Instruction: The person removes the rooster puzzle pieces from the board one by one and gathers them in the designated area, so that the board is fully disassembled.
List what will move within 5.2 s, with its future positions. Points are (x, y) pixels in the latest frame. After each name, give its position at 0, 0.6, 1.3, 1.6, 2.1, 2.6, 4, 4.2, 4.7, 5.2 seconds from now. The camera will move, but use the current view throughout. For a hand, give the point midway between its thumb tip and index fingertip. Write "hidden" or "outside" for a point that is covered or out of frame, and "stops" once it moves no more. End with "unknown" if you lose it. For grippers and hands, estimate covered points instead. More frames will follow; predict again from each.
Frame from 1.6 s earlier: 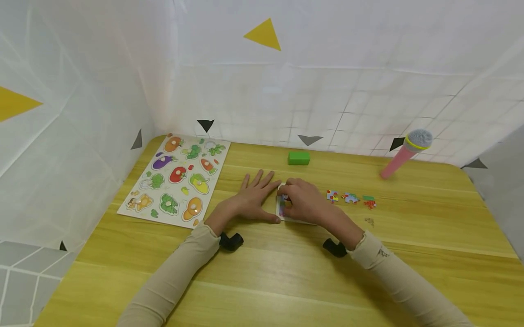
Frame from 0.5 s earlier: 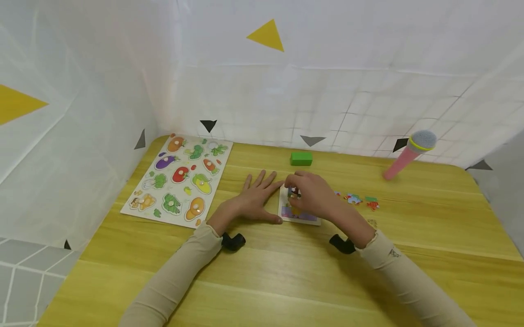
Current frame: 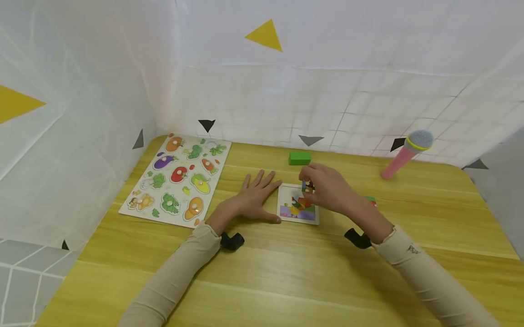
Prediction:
multicolored rooster tail puzzle piece: (308, 186) (324, 188) (334, 197) (336, 200) (335, 205) (335, 208) (334, 210) (332, 209) hidden hidden
right hand: (308, 189) (321, 191) (331, 200) (334, 205) (335, 209) (334, 211) (333, 211) (330, 208) (314, 206) (303, 204)

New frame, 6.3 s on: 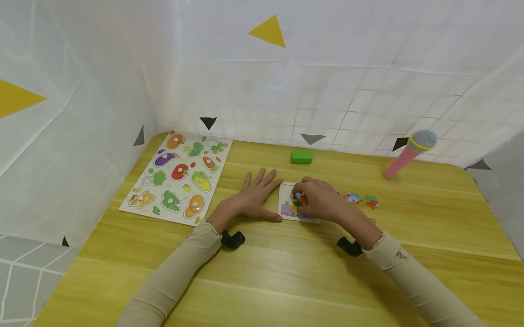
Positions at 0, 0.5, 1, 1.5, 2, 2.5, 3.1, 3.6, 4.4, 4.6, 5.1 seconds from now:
green and orange puzzle piece: (298, 200) (299, 200) (300, 200) (301, 200) (308, 200) (314, 201) (327, 203) (336, 206) (355, 210) stops
right hand: (301, 203) (300, 204) (301, 205) (301, 204) (306, 204) (315, 205) (327, 206) (339, 209) (357, 216) stops

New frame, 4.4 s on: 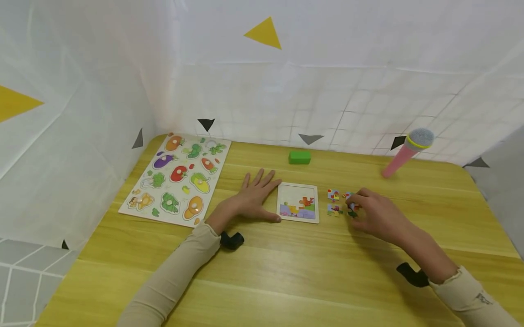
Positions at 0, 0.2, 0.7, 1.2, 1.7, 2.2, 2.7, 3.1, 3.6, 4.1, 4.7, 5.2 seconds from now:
right hand: (356, 215) (358, 216) (358, 218) (358, 218) (356, 218) (356, 218) (359, 206) (343, 201) (322, 201) (310, 205) stops

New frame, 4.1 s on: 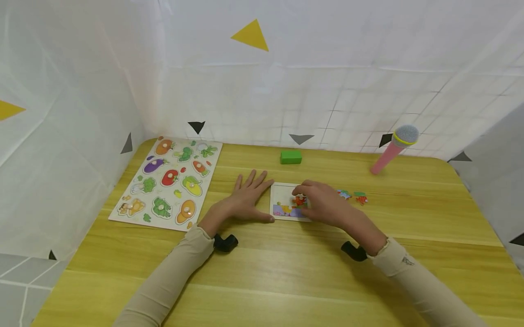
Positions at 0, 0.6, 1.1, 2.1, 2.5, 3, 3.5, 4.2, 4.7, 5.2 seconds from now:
red-orange puzzle piece: (299, 202) (299, 201) (299, 201) (300, 200) (299, 200) (301, 201) (311, 208) (331, 209) (342, 210) (352, 212)
right hand: (302, 204) (300, 206) (300, 206) (302, 207) (301, 207) (301, 207) (311, 213) (331, 214) (343, 216) (352, 217)

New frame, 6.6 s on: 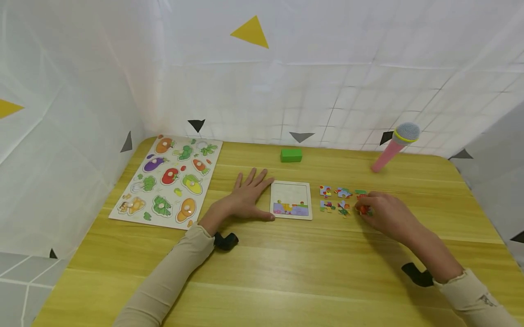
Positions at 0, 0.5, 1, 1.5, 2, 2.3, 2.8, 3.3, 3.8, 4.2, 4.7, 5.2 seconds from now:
right hand: (365, 214) (365, 215) (366, 215) (359, 212) (347, 212) (337, 209) (320, 206) (304, 207) (292, 207) (283, 208) (281, 210) (280, 211)

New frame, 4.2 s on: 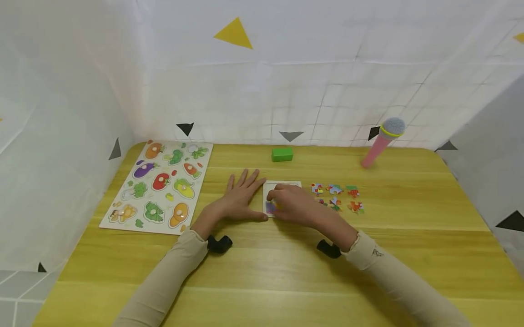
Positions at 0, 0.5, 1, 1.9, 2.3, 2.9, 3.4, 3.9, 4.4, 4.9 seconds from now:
purple corner puzzle piece: (270, 207) (270, 207) (270, 207) (270, 207) (272, 205) (272, 205) (284, 210) (301, 213) (316, 213) (320, 213)
right hand: (276, 207) (273, 210) (273, 210) (272, 210) (273, 209) (272, 207) (284, 212) (304, 217) (318, 215) (322, 215)

